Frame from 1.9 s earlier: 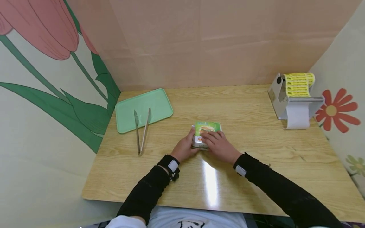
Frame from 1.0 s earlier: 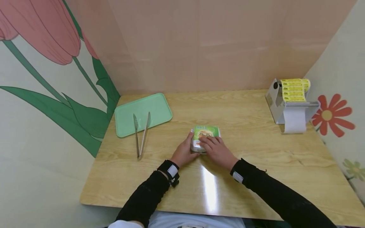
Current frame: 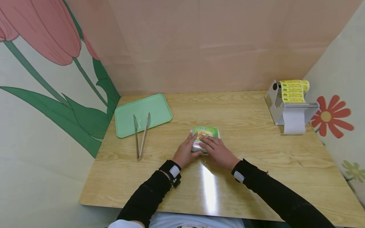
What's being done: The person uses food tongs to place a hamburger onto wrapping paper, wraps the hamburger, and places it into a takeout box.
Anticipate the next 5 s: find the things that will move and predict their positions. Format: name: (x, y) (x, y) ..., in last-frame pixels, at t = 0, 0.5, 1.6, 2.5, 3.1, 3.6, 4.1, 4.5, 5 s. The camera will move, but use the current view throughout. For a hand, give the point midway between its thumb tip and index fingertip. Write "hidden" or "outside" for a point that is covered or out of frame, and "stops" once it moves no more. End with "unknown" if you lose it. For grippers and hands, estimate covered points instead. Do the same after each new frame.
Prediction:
left hand: (209, 142) (209, 143) (205, 141) (206, 140) (203, 137) (202, 136) (202, 137) (201, 136) (206, 143)
right hand: (213, 149) (212, 149) (213, 145) (209, 143) (210, 142) (211, 141) (211, 141) (211, 140) (212, 138)

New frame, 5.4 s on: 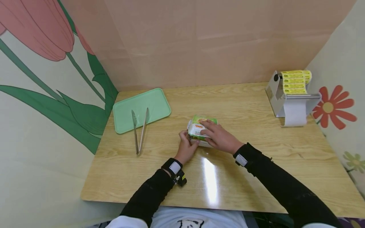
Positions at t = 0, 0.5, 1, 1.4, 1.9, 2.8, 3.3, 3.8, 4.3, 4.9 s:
right hand: (212, 137) (212, 136) (210, 134) (211, 133) (211, 133) (212, 136) (214, 137) (213, 137) (212, 138) (222, 124)

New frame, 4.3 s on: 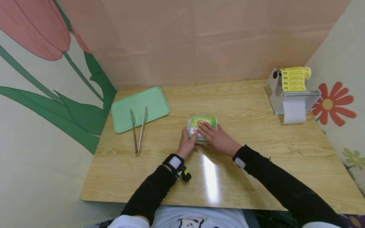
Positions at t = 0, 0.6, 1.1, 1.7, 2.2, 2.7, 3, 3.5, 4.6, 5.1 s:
right hand: (211, 137) (221, 123) (221, 120) (221, 120) (222, 119) (221, 120) (223, 121) (214, 129) (216, 131) (216, 131)

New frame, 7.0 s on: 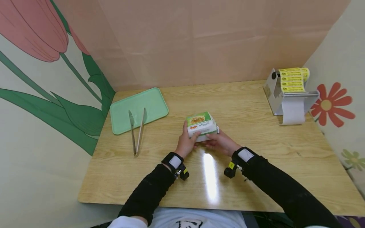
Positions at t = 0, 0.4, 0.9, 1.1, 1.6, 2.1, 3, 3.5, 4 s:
left hand: (202, 126) (203, 127) (204, 126) (204, 126) (204, 127) (205, 127) (204, 135) (203, 134) (207, 133)

